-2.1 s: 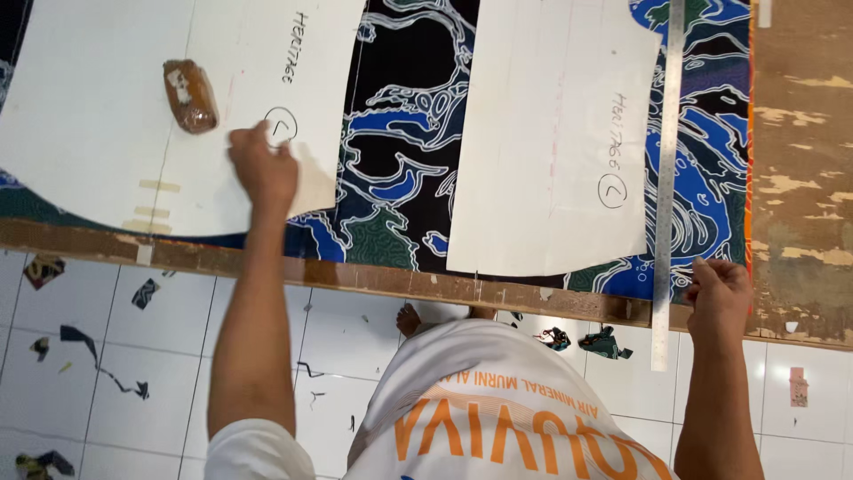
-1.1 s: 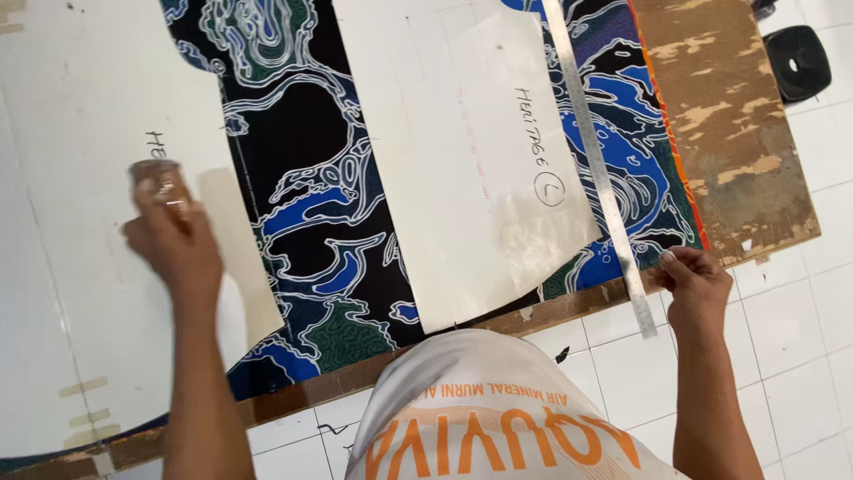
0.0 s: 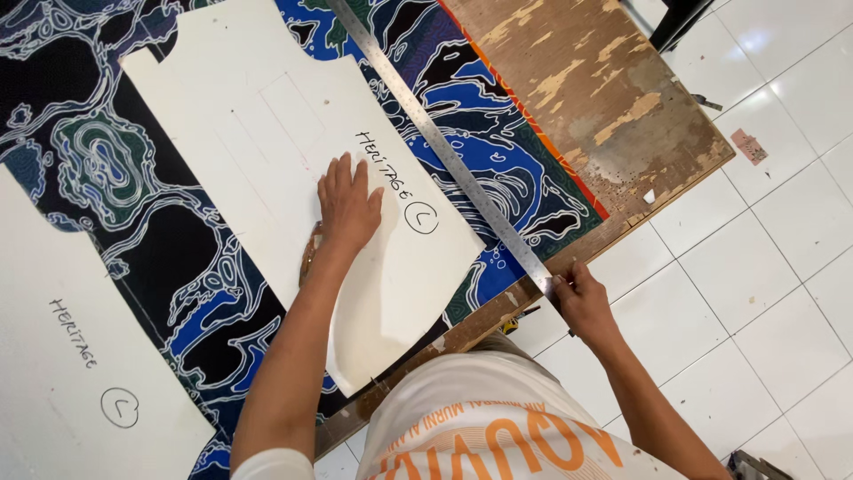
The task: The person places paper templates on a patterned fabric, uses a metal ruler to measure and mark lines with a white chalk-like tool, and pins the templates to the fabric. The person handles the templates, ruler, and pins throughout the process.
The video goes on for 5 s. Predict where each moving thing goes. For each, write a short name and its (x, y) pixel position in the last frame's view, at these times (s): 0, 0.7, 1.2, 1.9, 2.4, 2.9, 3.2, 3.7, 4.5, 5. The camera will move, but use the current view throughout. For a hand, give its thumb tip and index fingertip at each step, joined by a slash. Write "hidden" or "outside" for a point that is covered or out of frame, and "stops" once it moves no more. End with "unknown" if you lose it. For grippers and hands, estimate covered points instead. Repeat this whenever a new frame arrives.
long metal ruler: (437, 140) (396, 131) (399, 137) (401, 140) (400, 143) (387, 156) (383, 142) (381, 134) (384, 141) (382, 129)
white tailor's chalk: hidden hidden hidden hidden hidden (469, 170) (374, 77) (349, 61) (390, 118) (418, 156)
left hand: (380, 193)/(362, 162) (373, 112)/(361, 86) (378, 114)/(364, 90) (374, 112)/(363, 88) (370, 116)/(358, 92) (365, 121)/(348, 96) (367, 119)/(350, 95) (366, 116)/(351, 93) (367, 112)/(351, 86) (410, 168)/(400, 144)
right hand: (557, 277)/(563, 281) (522, 313)/(527, 315) (522, 312)/(527, 314) (512, 308)/(516, 311) (515, 305)/(519, 308) (467, 171)/(471, 169) (375, 80)/(377, 72) (353, 63)/(349, 58) (435, 176)/(430, 170) (425, 159)/(420, 150)

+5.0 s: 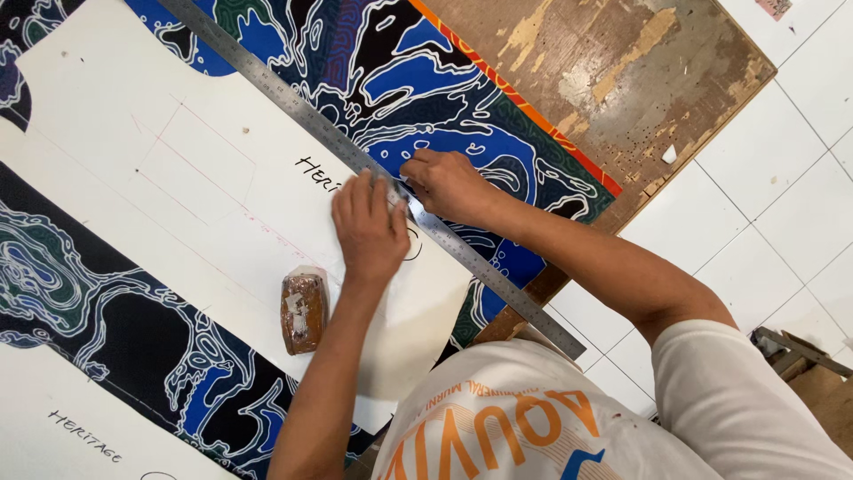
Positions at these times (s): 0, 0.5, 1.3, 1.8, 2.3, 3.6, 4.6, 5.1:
long metal ruler: (349, 153) (375, 172) (393, 137) (551, 25) (498, 32) stops
white tailor's chalk: (404, 184) hidden hidden (709, 160) (521, 255) (371, 392) (388, 410) (371, 425)
left hand: (399, 200)/(379, 175) (440, 230)/(403, 196) (431, 268)/(409, 237) (420, 367)/(402, 356) (380, 403)/(369, 391) (361, 403)/(363, 394) (364, 404)/(360, 399) (372, 403)/(362, 392)
right hand: (413, 184)/(405, 175) (467, 244)/(464, 235) (575, 269)/(580, 270) (716, 155)/(719, 156) (530, 253)/(527, 250) (378, 396)/(373, 387) (395, 405)/(379, 411) (395, 427)/(386, 426)

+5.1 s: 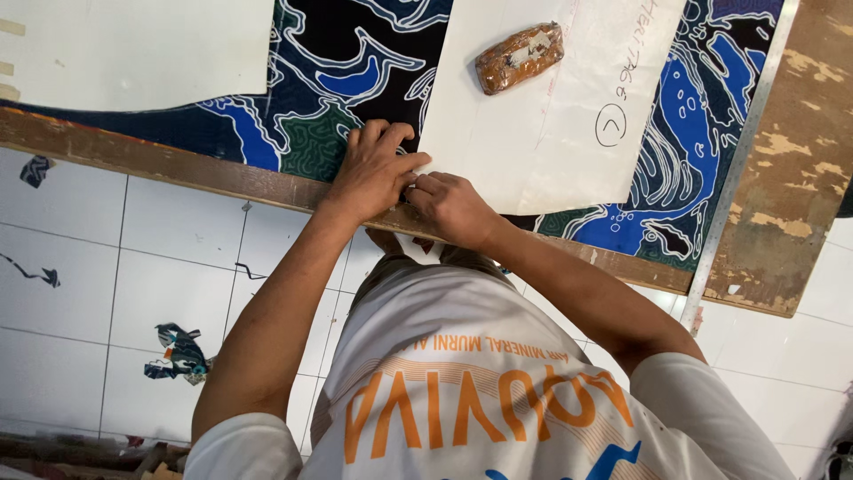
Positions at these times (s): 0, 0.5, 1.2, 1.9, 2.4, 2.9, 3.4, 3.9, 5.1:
white tailor's chalk: (409, 185) hidden hidden hidden (696, 198) (626, 140) outside hidden outside
left hand: (415, 179)/(427, 162) (423, 197)/(442, 175) (472, 211)/(469, 204) (477, 215)/(471, 206) (479, 215)/(473, 205) (479, 190)/(479, 178) (445, 90)/(453, 66) outside outside
right hand: (421, 211)/(418, 201) (516, 217)/(504, 208) (507, 238)/(504, 224) (620, 226)/(606, 216) (704, 204)/(697, 194) (625, 140)/(629, 133) outside outside outside

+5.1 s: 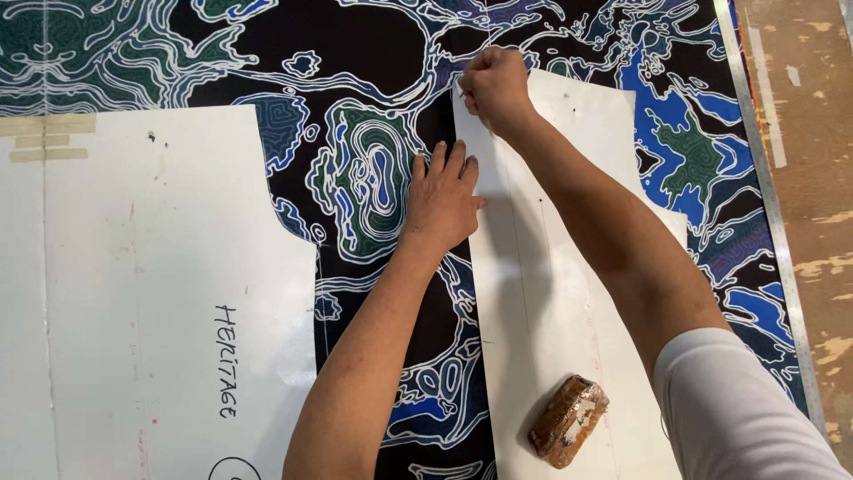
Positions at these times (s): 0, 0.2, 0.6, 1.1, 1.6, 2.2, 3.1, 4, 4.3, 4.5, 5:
white tailor's chalk: (461, 91) (461, 89) (461, 85) hidden hidden hidden hidden outside (732, 478) (739, 422) (660, 335)
left hand: (483, 201)/(471, 160) (478, 191)/(468, 165) (437, 128)/(456, 70) (445, 141)/(461, 120) (472, 271)/(468, 250) (479, 307)/(471, 284) (492, 365)/(479, 328) (569, 357)/(563, 327) (592, 308)/(583, 279) (597, 289)/(589, 263) (579, 264)/(570, 239)
right hand: (462, 80)/(464, 76) (464, 103)/(467, 101) (461, 100)/(465, 103) (473, 213)/(473, 210) (479, 313)/(477, 309) (495, 404)/(494, 402) outside outside outside (744, 423)/(737, 421) (629, 232)/(629, 229)

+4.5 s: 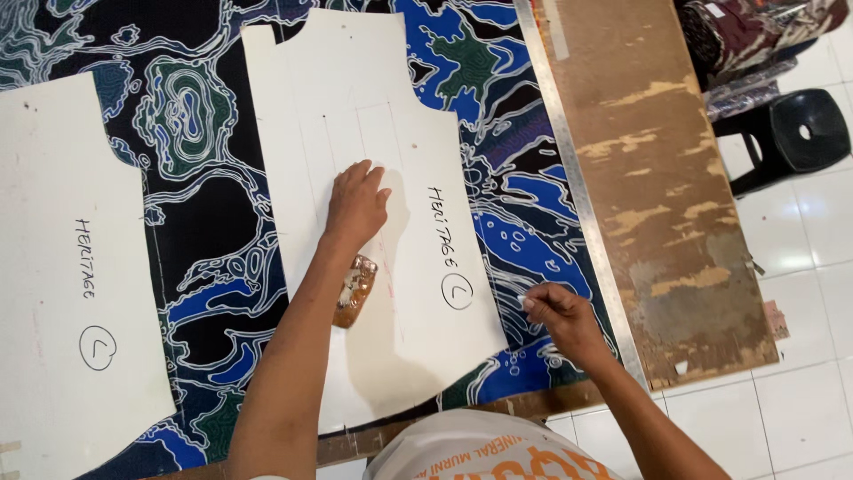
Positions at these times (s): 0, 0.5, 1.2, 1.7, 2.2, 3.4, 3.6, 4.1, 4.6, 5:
white tailor's chalk: (525, 304) (437, 226) (315, 118) (316, 122) (372, 73) (410, 41) (410, 43) (411, 38) (412, 80) (418, 74)
left hand: (388, 193)/(380, 171) (358, 168)/(346, 147) (344, 162)/(333, 145) (342, 161)/(332, 143) (347, 158)/(342, 140) (392, 67)/(403, 59) (394, 68)/(403, 61) (392, 70)/(401, 65) (396, 74)/(402, 45) (406, 110)/(409, 105)
right hand: (528, 304)/(525, 304) (377, 130)/(374, 127) (317, 117)/(317, 114) (323, 121)/(316, 118) (377, 74)/(374, 67) (417, 43)/(418, 40) (416, 43)/(417, 44) (415, 31)/(417, 31) (418, 87)/(415, 88) (424, 75)/(426, 72)

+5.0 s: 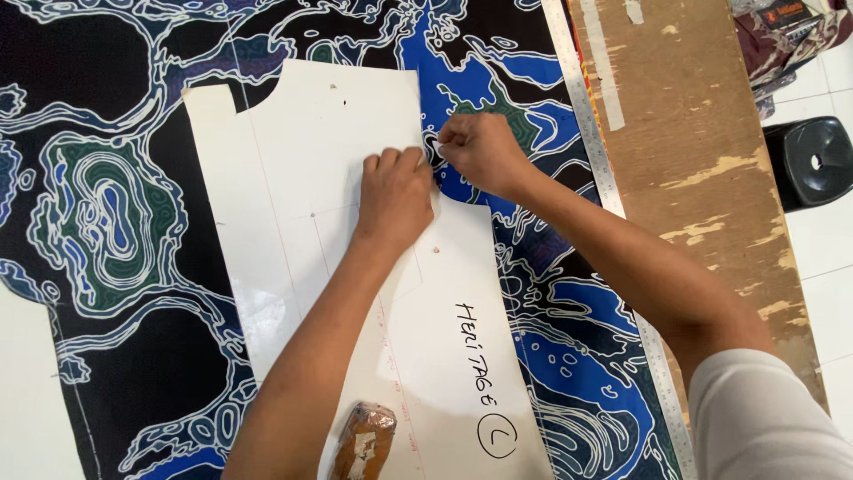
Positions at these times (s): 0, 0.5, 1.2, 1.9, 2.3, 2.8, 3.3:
white tailor's chalk: (437, 144) (443, 163) (505, 289) (560, 403) (580, 445) outside outside
left hand: (422, 187)/(425, 181) (457, 220)/(459, 207) (439, 220)/(464, 207) (454, 277)/(479, 230) outside outside outside
right hand: (446, 148)/(446, 141) (452, 167)/(456, 170) (533, 203)/(532, 204) (562, 408)/(563, 406) (586, 450)/(578, 446) outside outside

